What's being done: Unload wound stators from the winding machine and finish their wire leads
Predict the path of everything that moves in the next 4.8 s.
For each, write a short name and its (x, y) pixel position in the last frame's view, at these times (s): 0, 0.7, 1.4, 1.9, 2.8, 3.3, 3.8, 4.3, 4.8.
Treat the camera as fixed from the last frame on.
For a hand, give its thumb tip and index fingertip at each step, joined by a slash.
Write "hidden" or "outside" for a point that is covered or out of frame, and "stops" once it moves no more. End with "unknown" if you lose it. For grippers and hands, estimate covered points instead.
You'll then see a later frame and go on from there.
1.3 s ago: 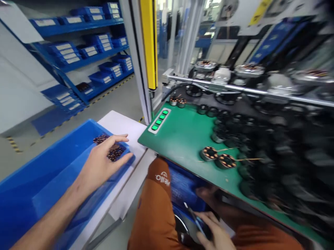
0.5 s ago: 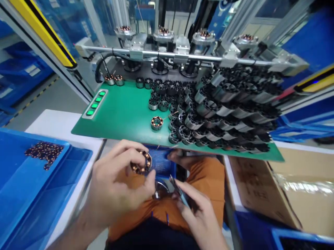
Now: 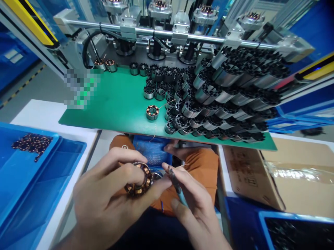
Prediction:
copper-wound stator: (138, 179) (140, 187) (152, 164) (157, 165) (143, 154) outside (11, 162) hidden hidden
copper-wound stator: (152, 112) (152, 112) (152, 112) (152, 112) (152, 112) (152, 112) (152, 112) (152, 112) (144, 151)
teal-handled wire cutters: (177, 187) (180, 196) (167, 184) (175, 180) (168, 165) (163, 166) (164, 169) (159, 168) (181, 178)
left hand: (165, 174)/(145, 186) (165, 179)/(146, 191) (155, 162)/(155, 161) (162, 164)/(160, 164) (147, 150)/(143, 155) outside (25, 152)/(22, 156) (146, 123)/(147, 111) (150, 155)/(147, 160)
right hand: (171, 194)/(168, 169) (175, 198)/(161, 178) (167, 182)/(163, 162) (170, 178)/(172, 158) (164, 168)/(159, 150) (162, 169)/(165, 151) (162, 173)/(162, 158) (158, 177)/(153, 163) (179, 186)/(173, 165)

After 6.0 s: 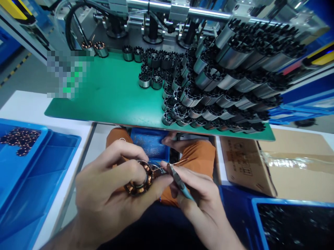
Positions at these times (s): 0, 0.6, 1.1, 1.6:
copper-wound stator: (139, 178) (144, 152) (153, 157) (153, 159)
teal-handled wire cutters: (180, 183) (165, 175) (168, 176) (170, 176)
left hand: (167, 170)/(143, 187) (145, 151)/(142, 155) (158, 159)/(157, 158) (158, 158)/(155, 157)
right hand: (174, 189)/(158, 167) (166, 176)/(160, 150) (168, 174)/(163, 152) (166, 175)/(162, 152)

